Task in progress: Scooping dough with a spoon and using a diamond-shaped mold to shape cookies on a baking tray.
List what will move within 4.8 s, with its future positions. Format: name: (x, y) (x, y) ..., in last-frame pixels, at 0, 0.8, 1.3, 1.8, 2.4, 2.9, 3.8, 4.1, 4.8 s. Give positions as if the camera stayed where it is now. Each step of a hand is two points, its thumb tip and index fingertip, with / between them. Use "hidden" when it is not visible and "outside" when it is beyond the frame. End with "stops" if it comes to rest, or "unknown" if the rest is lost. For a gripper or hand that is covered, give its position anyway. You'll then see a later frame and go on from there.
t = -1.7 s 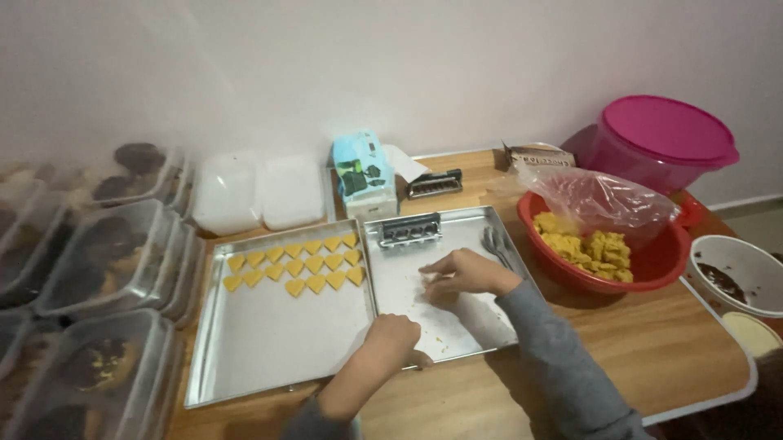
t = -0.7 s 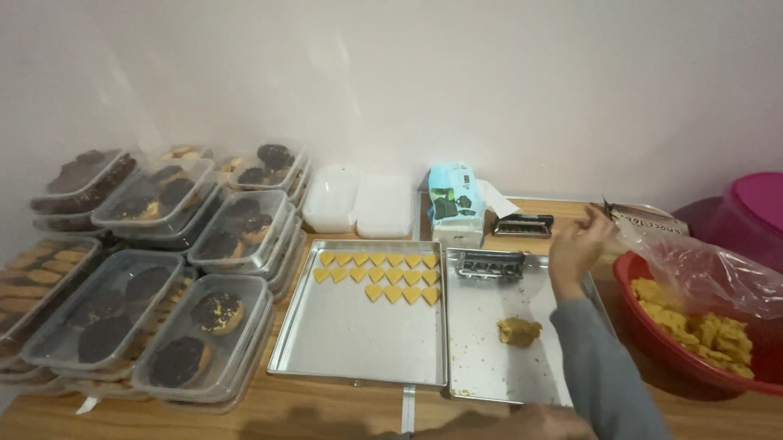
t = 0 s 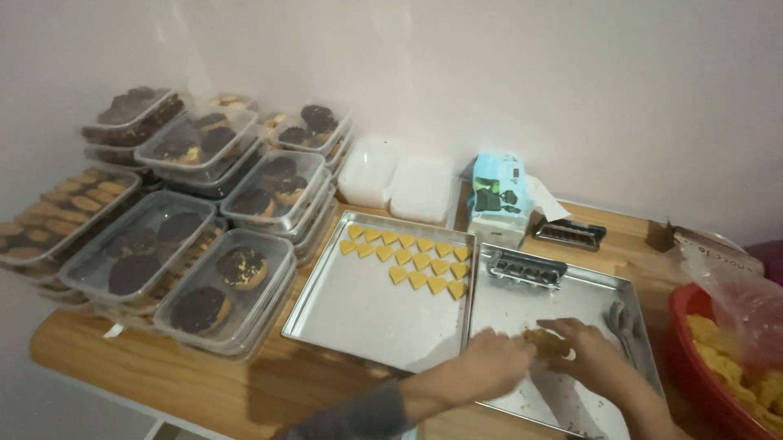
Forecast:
small lump of yellow dough: (547, 343) (532, 340) (542, 326) (500, 311) (515, 312) (507, 318) (505, 316) (505, 318) (512, 320)
left hand: (512, 364)/(533, 356) (472, 342)/(480, 345) (468, 345)/(480, 343) (479, 339)/(485, 334) (500, 320)/(503, 312) (501, 313)/(498, 310) (505, 316)/(509, 306) (502, 322)/(504, 312) (501, 318)/(501, 313)
right hand: (547, 366)/(536, 323) (534, 352)/(531, 332) (545, 328)/(543, 318) (519, 316)/(509, 300) (543, 339)/(526, 303) (529, 339)/(519, 311) (542, 348)/(530, 289) (517, 338)/(520, 293) (518, 332)/(515, 313)

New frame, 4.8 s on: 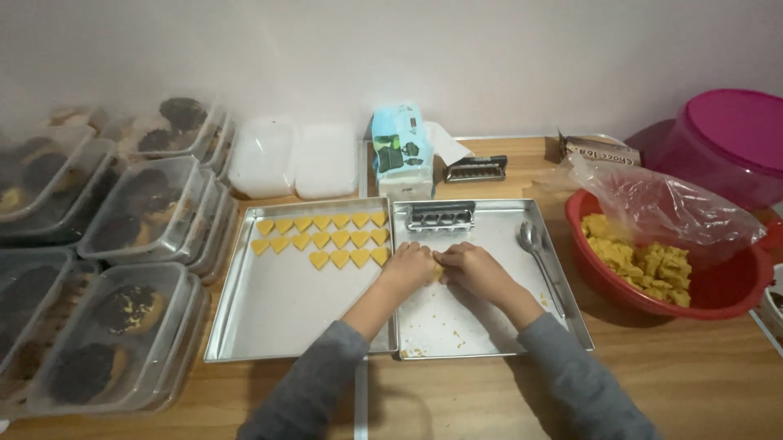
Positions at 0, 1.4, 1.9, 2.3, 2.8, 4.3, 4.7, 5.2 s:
metal spoon: (541, 263) (541, 263) (535, 251) (537, 252) (517, 240) (446, 264) (452, 265) (449, 269)
left hand: (429, 269)/(428, 264) (425, 270)/(429, 265) (414, 278)/(422, 265) (468, 365)/(447, 334) (441, 346)/(448, 328) (422, 315)/(427, 299) stops
right hand: (443, 278)/(438, 261) (464, 295)/(457, 240) (536, 278)/(530, 264) (542, 274)/(544, 266) (534, 261)/(529, 256) (462, 267)/(434, 258) (469, 276)/(441, 252) (460, 280)/(442, 257)

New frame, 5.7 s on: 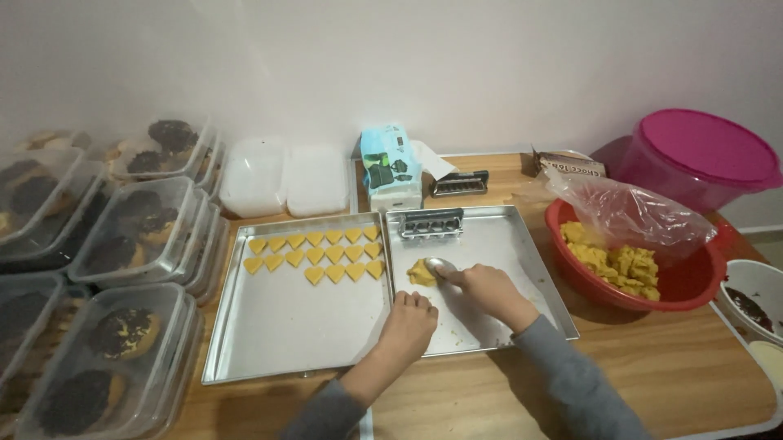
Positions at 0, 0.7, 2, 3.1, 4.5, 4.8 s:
metal spoon: (450, 275) (457, 271) (440, 276) (434, 278) (443, 282) (443, 286)
right hand: (458, 285)/(436, 267) (457, 287)/(443, 276) (441, 287)/(426, 279) (444, 294)/(426, 281) (452, 295)/(438, 288) (446, 304)/(436, 292)

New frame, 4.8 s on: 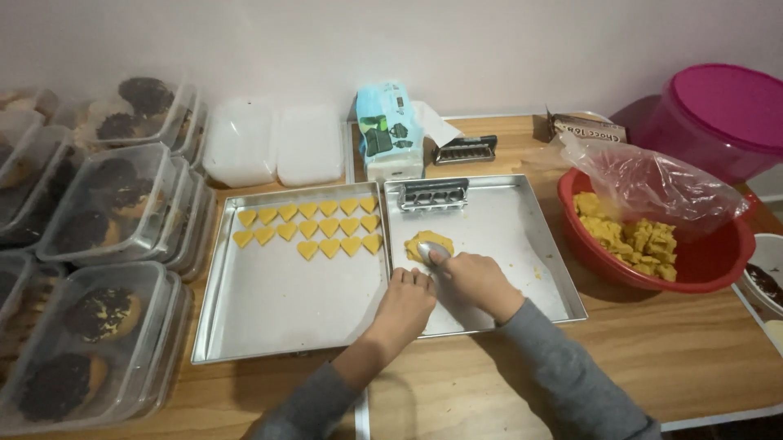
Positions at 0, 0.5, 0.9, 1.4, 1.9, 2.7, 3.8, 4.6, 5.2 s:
metal spoon: (443, 260) (451, 256) (463, 241) (456, 250) (455, 254) (445, 253) (475, 220) (450, 234) (445, 254)
right hand: (445, 280)/(435, 267) (464, 270)/(443, 262) (464, 250)/(447, 240) (465, 266)/(447, 257) (463, 266)/(444, 254) (445, 272)/(435, 251) (471, 232)/(473, 233) (459, 254)/(448, 240) (455, 258)/(440, 242)

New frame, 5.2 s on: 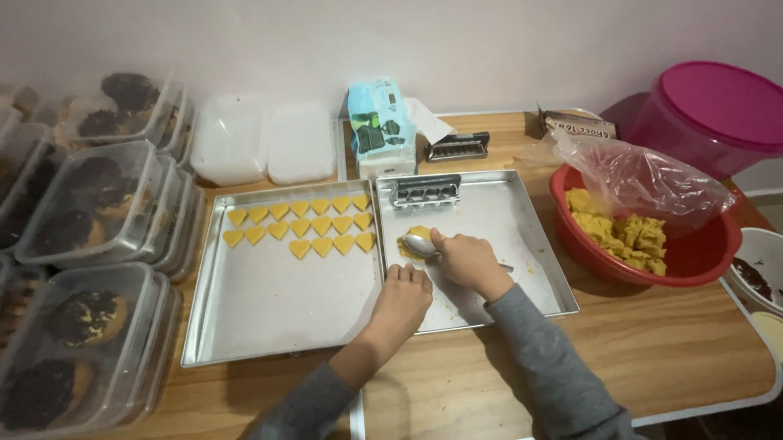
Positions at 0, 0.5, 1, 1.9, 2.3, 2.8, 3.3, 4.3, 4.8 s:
metal spoon: (438, 252) (433, 252) (454, 235) (448, 248) (434, 246) (428, 254) (442, 256) (450, 245) (428, 256)
right hand: (448, 256)/(432, 240) (446, 262)/(432, 253) (457, 244)/(444, 224) (456, 256)/(437, 246) (453, 262)/(429, 248) (436, 265)/(420, 259) (453, 272)/(433, 262) (453, 255)/(436, 246) (435, 270)/(417, 261)

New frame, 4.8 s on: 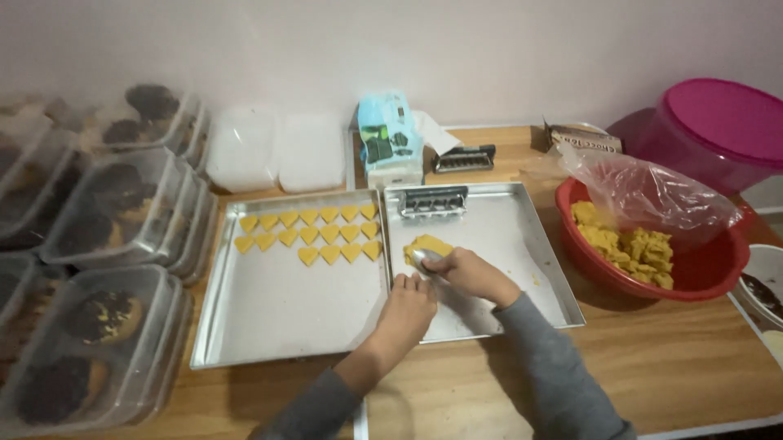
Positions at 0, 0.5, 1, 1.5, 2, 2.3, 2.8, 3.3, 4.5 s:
metal spoon: (434, 263) (424, 258) (433, 246) stops
right hand: (441, 276)/(423, 268) (427, 274)/(415, 264) (438, 262)/(421, 253) (436, 255)/(417, 247) (420, 265)/(424, 264) (424, 271)/(420, 258) (424, 265)/(418, 256) stops

